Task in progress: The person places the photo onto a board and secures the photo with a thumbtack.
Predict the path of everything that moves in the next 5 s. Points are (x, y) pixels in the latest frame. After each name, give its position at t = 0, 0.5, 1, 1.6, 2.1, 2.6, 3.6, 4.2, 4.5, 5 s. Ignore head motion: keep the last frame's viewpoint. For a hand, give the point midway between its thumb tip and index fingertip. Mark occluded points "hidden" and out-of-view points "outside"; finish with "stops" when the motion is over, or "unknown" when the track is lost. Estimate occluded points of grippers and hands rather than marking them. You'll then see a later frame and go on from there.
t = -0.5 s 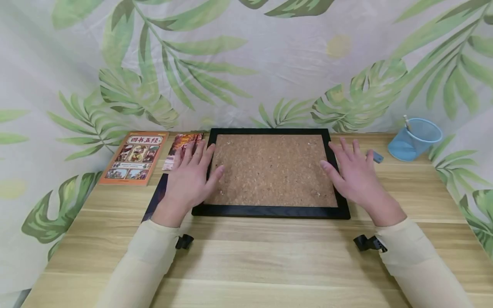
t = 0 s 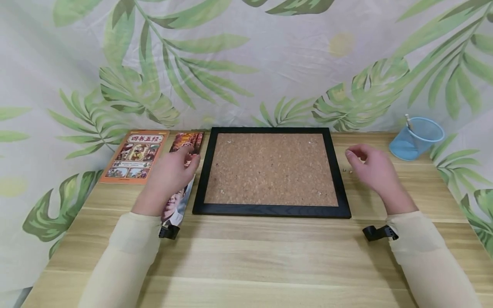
golden retriever photo: (186, 143) (186, 143) (187, 150) (186, 149) (183, 150) (181, 149) (231, 159) (244, 163) stops
small metal thumbtack: (344, 170) (344, 170) (343, 168) (342, 165) (345, 161) (343, 160) (329, 160) (312, 158) (294, 154) (263, 148)
left hand: (188, 152) (175, 155) (171, 153) (171, 150) (165, 148) (163, 147) (215, 162) (227, 167) stops
right hand: (337, 150) (338, 165) (335, 168) (333, 163) (336, 159) (333, 158) (320, 160) (303, 159) (285, 155) (255, 150)

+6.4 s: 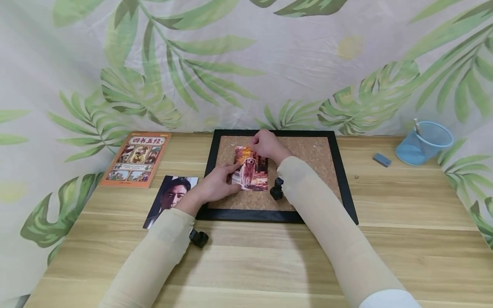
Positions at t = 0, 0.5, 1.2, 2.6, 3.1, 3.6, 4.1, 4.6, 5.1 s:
portrait photo of a man: (169, 198) (169, 198) (169, 198) (169, 198) (180, 203) (177, 205) (179, 194) (204, 185) (251, 176)
left hand: (232, 173) (232, 173) (232, 173) (189, 172) (163, 192) (160, 191) (162, 182) (177, 173) (216, 166)
right hand: (244, 149) (249, 144) (245, 148) (284, 152) (327, 161) (347, 173) stops

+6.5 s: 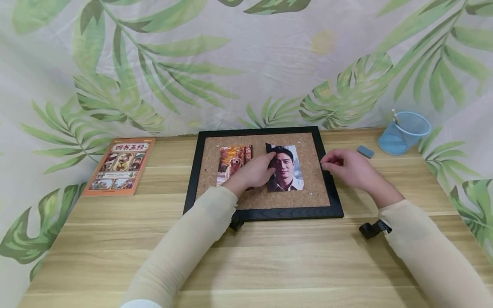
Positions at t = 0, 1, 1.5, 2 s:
small metal thumbtack: (321, 163) (283, 145) stops
right hand: (312, 164) (275, 145) stops

